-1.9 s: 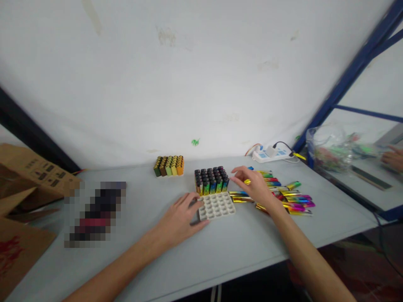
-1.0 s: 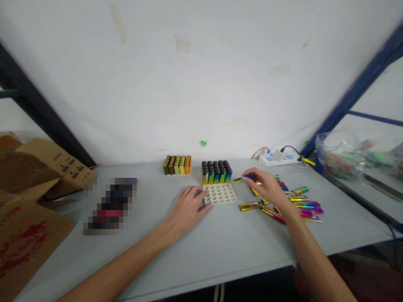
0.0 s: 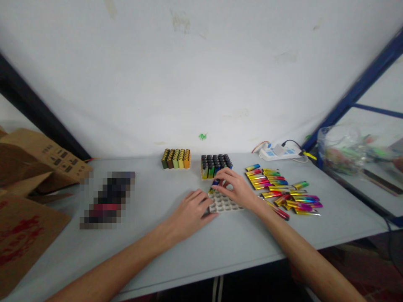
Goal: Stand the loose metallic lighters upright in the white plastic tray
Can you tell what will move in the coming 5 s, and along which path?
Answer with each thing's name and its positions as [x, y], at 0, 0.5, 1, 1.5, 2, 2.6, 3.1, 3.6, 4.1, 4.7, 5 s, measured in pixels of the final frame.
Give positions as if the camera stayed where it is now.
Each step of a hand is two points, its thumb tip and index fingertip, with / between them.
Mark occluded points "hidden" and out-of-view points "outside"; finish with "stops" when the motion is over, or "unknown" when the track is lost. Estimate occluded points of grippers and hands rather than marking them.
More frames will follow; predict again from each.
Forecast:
white plastic tray: [225, 201] [225, 200] [225, 201] [221, 202] [219, 193] stops
blue and gold lighter: [214, 186] [214, 184] [216, 186] [210, 188] [205, 179] stops
silver and gold lighter: [255, 199] [255, 199] [255, 199] [255, 199] [255, 199] [241, 182] [212, 181] stops
left hand: [215, 214]/[211, 208] [215, 213]/[212, 209] [216, 212]/[212, 208] [214, 213]/[212, 206] [208, 204]/[207, 198] [204, 202]/[206, 196] stops
right hand: [214, 187]/[213, 183] [216, 186]/[212, 182] [218, 186]/[209, 178] [208, 192]/[207, 184] [231, 183]/[229, 177] [239, 186]/[237, 181] [212, 184]/[211, 180] [211, 181]/[213, 183] [216, 186]/[215, 182] [257, 189]/[249, 178] [253, 186]/[246, 180]

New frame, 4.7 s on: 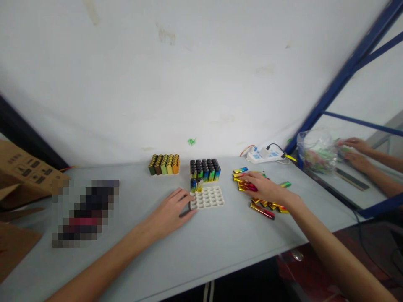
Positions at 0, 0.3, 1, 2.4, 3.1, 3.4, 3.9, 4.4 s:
pink and gold lighter: [246, 186] [242, 185] [223, 181] [207, 182] [206, 184] stops
red and gold lighter: hidden hidden hidden [246, 189] [246, 189] [246, 189] [241, 182] [246, 180]
right hand: [245, 192]/[238, 181] [241, 189]/[234, 183] [220, 184]/[213, 183] [199, 188]/[209, 185] [199, 193]/[206, 187] [240, 186]/[237, 185] [239, 184]/[239, 183] [239, 181]/[239, 177]

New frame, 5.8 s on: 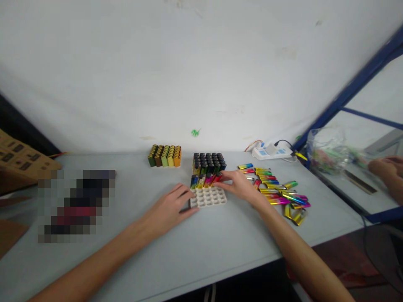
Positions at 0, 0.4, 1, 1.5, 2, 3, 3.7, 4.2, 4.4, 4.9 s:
white plastic tray: [208, 196] [208, 196] [208, 196] [209, 196] [208, 196] [208, 195] [210, 195] [216, 195] stops
silver and gold lighter: [248, 178] [246, 174] [242, 169] [221, 181] [223, 179] [221, 177] [227, 177] stops
red and gold lighter: hidden hidden hidden hidden hidden hidden [251, 184] [237, 179] [221, 182] [211, 186]
left hand: [197, 208]/[196, 200] [196, 206]/[196, 200] [195, 206]/[196, 201] [196, 207]/[197, 200] [196, 206]/[196, 201] [196, 205]/[195, 199] [198, 205]/[198, 199] [201, 208]/[208, 199] [201, 209]/[208, 199] [203, 210]/[207, 205]
right hand: [213, 185]/[218, 186] [224, 181]/[224, 176] [241, 174]/[241, 171] [219, 184]/[218, 181] [218, 181]/[223, 178] [211, 184]/[219, 180] [251, 186]/[250, 184] [231, 182]/[231, 178] [214, 187]/[214, 182] [209, 190]/[207, 183]

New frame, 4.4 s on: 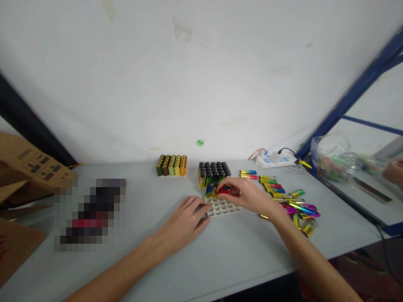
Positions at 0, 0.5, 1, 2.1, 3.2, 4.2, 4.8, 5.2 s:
red and gold lighter: [226, 190] [214, 195] [213, 194] [213, 191] stops
light blue and gold lighter: [248, 173] [248, 173] [248, 173] [243, 181] [225, 188] [215, 190] stops
red and gold lighter: [249, 177] [249, 177] [249, 177] [249, 177] [249, 177] [249, 177] [252, 190] [246, 185]
left hand: [207, 218]/[213, 207] [209, 219]/[213, 214] [208, 219]/[213, 214] [204, 217]/[212, 212] [205, 219]/[213, 213] [205, 217]/[209, 211] [204, 211]/[204, 209] [203, 211]/[204, 209]
right hand: [220, 196]/[219, 190] [215, 199]/[212, 192] [213, 197]/[207, 192] [241, 186]/[239, 180] [219, 193]/[220, 188] [242, 176]/[240, 175] [247, 187]/[242, 176] [241, 184]/[237, 181]

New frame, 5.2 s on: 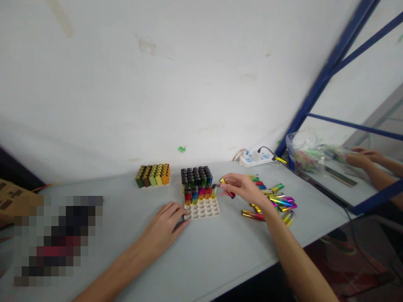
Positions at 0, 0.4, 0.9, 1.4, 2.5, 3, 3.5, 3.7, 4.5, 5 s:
red and gold lighter: [227, 188] [219, 188] [208, 196] [203, 196] stops
gold metallic lighter: hidden hidden [250, 178] [250, 178] [251, 178] [237, 183] [231, 178] [228, 184] [212, 194] [211, 195]
right hand: [221, 188]/[220, 185] [219, 190]/[210, 187] [203, 201]/[206, 197] [206, 199]/[201, 193] [248, 177]/[245, 173] [237, 186]/[234, 181] [233, 180]/[230, 177] [228, 186]/[227, 182] [210, 197]/[208, 190] [210, 194]/[206, 190]

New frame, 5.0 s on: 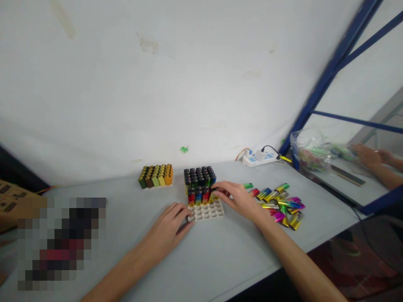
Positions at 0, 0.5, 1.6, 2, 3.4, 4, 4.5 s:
green and gold lighter: [246, 187] [246, 187] [228, 189] [221, 192] [218, 190] [218, 190] hidden
red and gold lighter: [253, 194] [253, 194] hidden hidden [252, 194] [224, 194] [204, 197]
right hand: [214, 194]/[209, 190] [213, 194]/[209, 184] [228, 191]/[228, 187] [220, 191]/[220, 188] [250, 197]/[248, 195] [216, 198]/[218, 195] [197, 203]/[198, 195]

